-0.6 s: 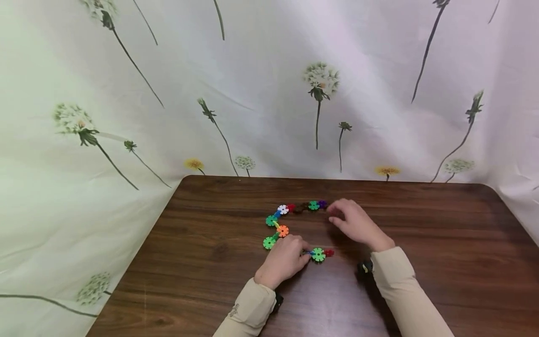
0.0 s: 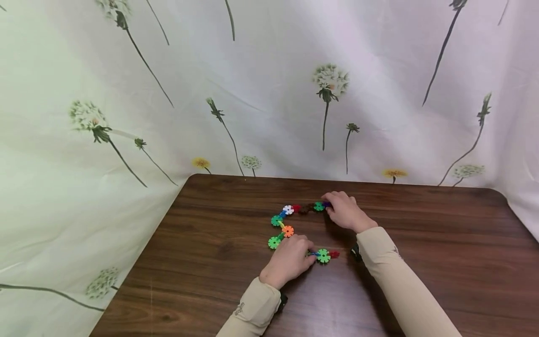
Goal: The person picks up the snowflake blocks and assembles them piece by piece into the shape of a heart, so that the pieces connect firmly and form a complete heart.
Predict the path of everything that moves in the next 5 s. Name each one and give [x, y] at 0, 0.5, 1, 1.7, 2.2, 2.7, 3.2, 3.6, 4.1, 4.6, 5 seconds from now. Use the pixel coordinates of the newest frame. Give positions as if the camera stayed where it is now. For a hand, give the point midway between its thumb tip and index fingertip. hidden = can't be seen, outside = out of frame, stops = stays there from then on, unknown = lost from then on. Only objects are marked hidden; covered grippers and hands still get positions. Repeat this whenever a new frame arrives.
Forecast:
colorful snowflake block chain: [302, 230] [302, 233] [306, 233] [306, 232] [304, 229] [306, 223] [306, 222] stops
left hand: [304, 255] [302, 255] [299, 253] [292, 246] [293, 240] [287, 228] [284, 228] [284, 229] [290, 230] [295, 233] [296, 232]
right hand: [312, 204] [316, 211] [326, 229] [321, 246] [317, 245] [316, 242] stops

